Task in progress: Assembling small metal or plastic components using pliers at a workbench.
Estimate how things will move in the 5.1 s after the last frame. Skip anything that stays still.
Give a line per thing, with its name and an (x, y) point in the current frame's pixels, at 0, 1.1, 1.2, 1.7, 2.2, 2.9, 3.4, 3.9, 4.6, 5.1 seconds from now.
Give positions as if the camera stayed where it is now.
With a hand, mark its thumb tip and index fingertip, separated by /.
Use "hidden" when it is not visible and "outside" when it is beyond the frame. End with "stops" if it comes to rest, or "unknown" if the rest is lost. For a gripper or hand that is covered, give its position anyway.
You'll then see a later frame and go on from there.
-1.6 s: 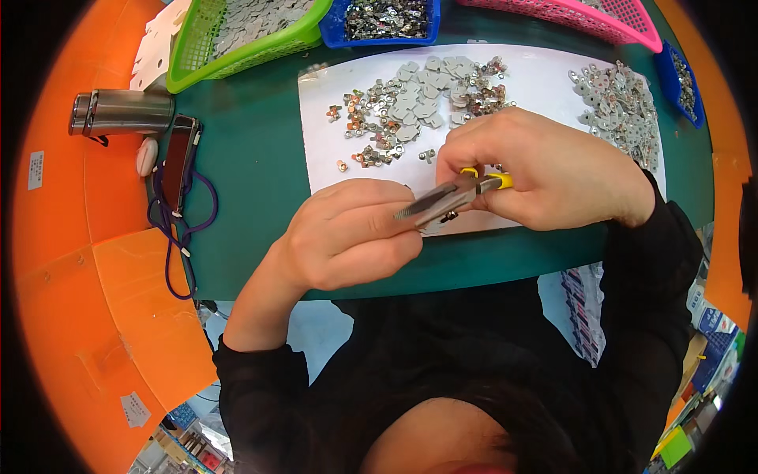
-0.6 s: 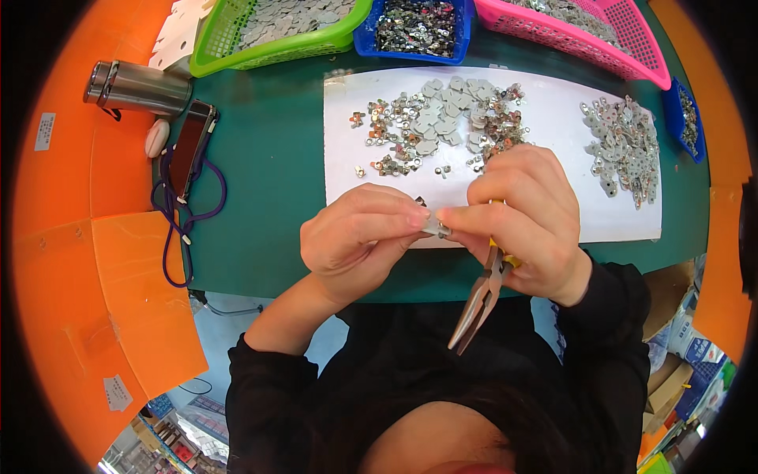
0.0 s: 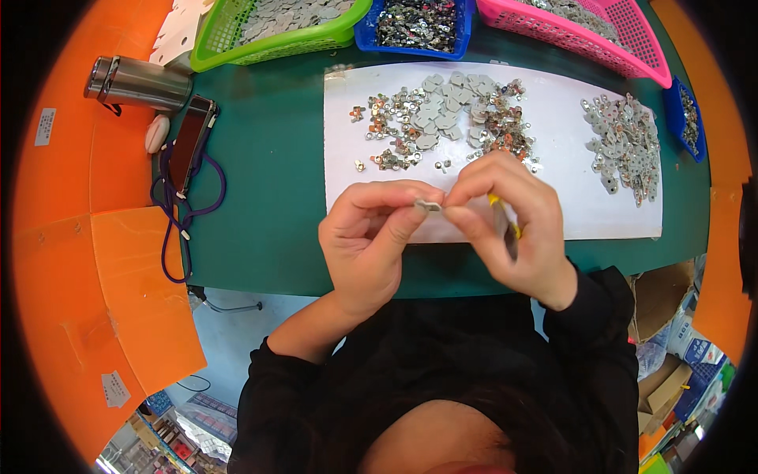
yellow-handled needle-nose pliers: (508, 225) (488, 197) (493, 191) (492, 187) (489, 181) (481, 217) (499, 189) (456, 169) (475, 211) (477, 199)
grey notched plastic disc: (428, 206) (433, 204) (437, 201) (442, 201) (438, 201) (429, 219) (426, 210) (407, 208) (412, 206) (416, 205)
small metal contact clip: (443, 166) (443, 166) (443, 166) (443, 166) (443, 166) (443, 166) (443, 166) hidden hidden (416, 194)
left hand: (412, 215)/(407, 201) (419, 193)/(429, 179) (429, 192)/(432, 177) (422, 203)/(431, 195) (423, 201)/(429, 192) (425, 225)/(421, 212) (422, 216)/(415, 200) (403, 215)/(394, 202) (423, 226)/(427, 197) (404, 210)/(409, 183)
right hand: (454, 214)/(458, 200) (518, 175)/(517, 156) (518, 171)/(520, 156) (530, 186)/(524, 175) (524, 175)/(518, 163) (514, 210)/(519, 203) (500, 189)/(491, 172) (470, 171)/(454, 153) (470, 218)/(459, 202) (452, 227)/(482, 189)

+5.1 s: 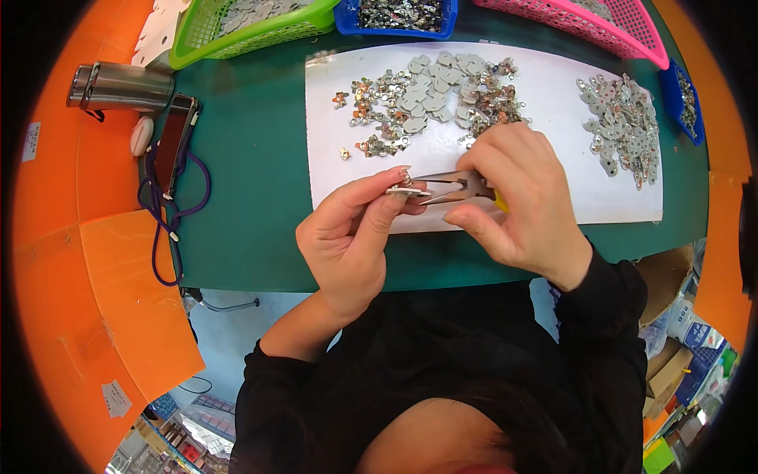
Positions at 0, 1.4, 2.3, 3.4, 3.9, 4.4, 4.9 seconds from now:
yellow-handled needle-nose pliers: (471, 184) (458, 192) (448, 219) (454, 210) (452, 214) (473, 194) (477, 194)
grey notched plastic disc: (406, 192) (417, 185) (392, 182) (402, 198) (402, 200) (409, 200) (421, 218)
left hand: (393, 197)/(398, 169) (402, 195)/(410, 179) (370, 169)/(385, 168) (406, 189)/(395, 192) (400, 192)/(392, 204) (401, 189)/(391, 198) (415, 208)/(402, 211)
right hand: (446, 214)/(477, 172) (434, 212)/(471, 193) (450, 192)/(479, 252) (444, 184)/(487, 259) (441, 192)/(489, 255) (471, 200)/(503, 207) (480, 213)/(518, 183)

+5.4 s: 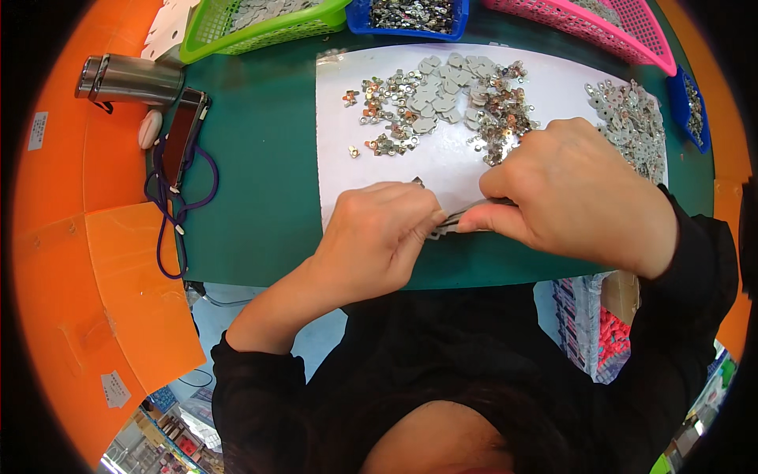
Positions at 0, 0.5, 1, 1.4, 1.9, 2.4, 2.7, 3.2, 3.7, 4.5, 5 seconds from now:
yellow-handled needle-nose pliers: (483, 209) (473, 227) (521, 205) (550, 201) (542, 196) (530, 202) (531, 204) (540, 184) (533, 180) (534, 185) (543, 252)
grey notched plastic disc: (438, 229) (445, 243) (463, 227) (486, 210) (483, 183) (475, 185) (475, 186) (471, 191) (475, 189) (481, 186) (486, 243)
small metal contact clip: hidden hidden hidden (496, 207) (491, 188) (483, 188) (482, 191) (474, 186) (475, 187) (479, 194) (488, 257)
left hand: (438, 217)/(423, 221) (445, 228)/(427, 234) (455, 201)/(460, 229) (472, 181)/(483, 222) (479, 184)/(489, 158) (472, 207)/(476, 161) (469, 209)/(478, 162) (453, 186)/(475, 164) (459, 190)/(475, 164) (456, 183)/(473, 169) (476, 238)/(477, 265)
right hand: (475, 220)/(523, 193) (481, 230)/(534, 209) (482, 240)/(484, 213) (497, 219)/(502, 207) (501, 195)/(505, 182) (496, 193)/(500, 181) (491, 196)/(498, 183) (498, 190)/(501, 169) (497, 188)/(502, 177) (494, 192)/(500, 183) (486, 237)/(495, 213)

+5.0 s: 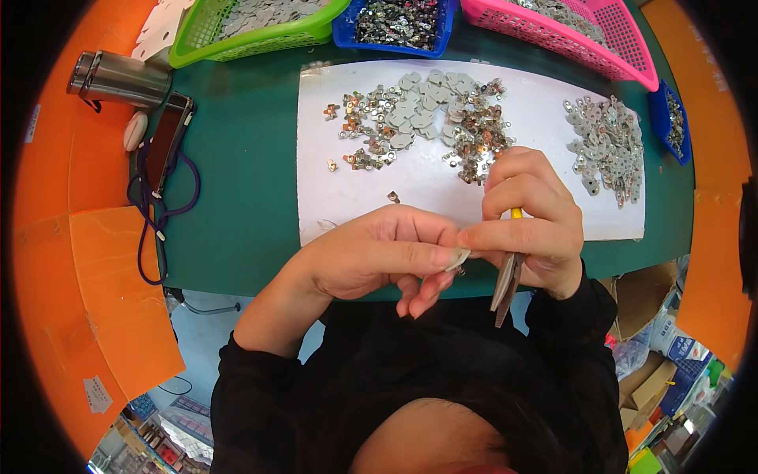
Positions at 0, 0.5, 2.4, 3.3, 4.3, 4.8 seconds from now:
yellow-handled needle-nose pliers: (513, 265) (502, 212) (492, 218) (537, 200) (504, 178) (504, 187)
grey notched plastic disc: (457, 257) (445, 203) (445, 216) (438, 209) (445, 203) (449, 198)
small metal contact clip: (459, 270) hidden hidden (450, 216) (450, 201) (447, 198)
left hand: (447, 252)/(449, 278) (435, 213)/(440, 220) (425, 217)/(435, 219) (423, 187)/(435, 227) (437, 212)/(434, 211) (429, 202)/(446, 208)
right hand: (458, 251)/(467, 228) (488, 226)/(499, 215) (475, 240)/(494, 216) (480, 221)/(474, 181) (466, 193)/(465, 192) (462, 207)/(465, 191)

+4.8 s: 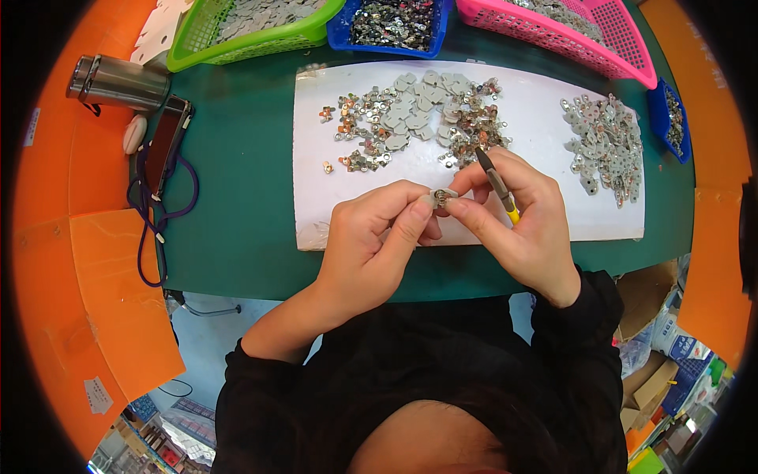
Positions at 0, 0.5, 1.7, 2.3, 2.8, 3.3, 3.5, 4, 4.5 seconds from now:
yellow-handled needle-nose pliers: (500, 187) (600, 144) (496, 203) (497, 200) (499, 192) (534, 165) (521, 173) (508, 189) (499, 191)
grey notched plastic disc: (443, 199) (560, 132) (556, 127) stops
copper and silver contact clip: hidden hidden (426, 204) (450, 184) (458, 174) (477, 146) (472, 156) (449, 185) (449, 186)
grey notched plastic disc: (396, 142) (396, 142) (396, 142) (396, 142) (396, 142) (396, 142) (402, 141) (439, 184) (436, 196)
left hand: (424, 203)/(442, 209) (333, 155)/(339, 149) (423, 209)/(418, 185) (437, 210)/(455, 183) (445, 169)/(441, 140) (393, 148)/(386, 126) (393, 154)/(392, 136) (436, 191)/(433, 174) (429, 206)/(431, 174)
right hand: (457, 208)/(460, 192) (570, 143)/(573, 139) (463, 208)/(457, 192) (462, 207)/(460, 184) (475, 168)/(480, 159) (489, 157)/(491, 151) (482, 161)/(484, 155) (458, 187)/(463, 174) (472, 188)/(474, 173)

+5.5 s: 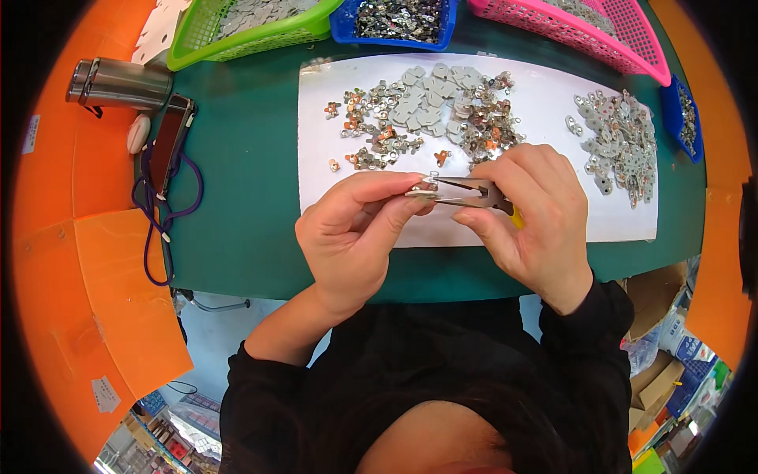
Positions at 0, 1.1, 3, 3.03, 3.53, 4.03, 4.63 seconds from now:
yellow-handled needle-nose pliers: (491, 196) (482, 202) (502, 202) (502, 202) (505, 198) (496, 199) (479, 220)
copper and silver contact clip: (428, 184) (407, 178) (438, 226) (438, 226) (442, 226) (436, 222) hidden
grey notched plastic disc: (422, 193) (400, 188) (439, 218) (439, 218) (442, 220) (436, 216) (425, 227)
left hand: (411, 203)/(409, 173) (383, 184)/(400, 186) (424, 214)/(423, 218) (423, 214)/(422, 219) (427, 215)/(426, 223) (417, 211)/(422, 218) (414, 229)/(414, 228)
right hand: (461, 215)/(489, 176) (457, 222)/(483, 196) (498, 231)/(534, 195) (498, 231)/(534, 196) (500, 226)/(540, 192) (498, 223)/(536, 197) (480, 250)/(522, 221)

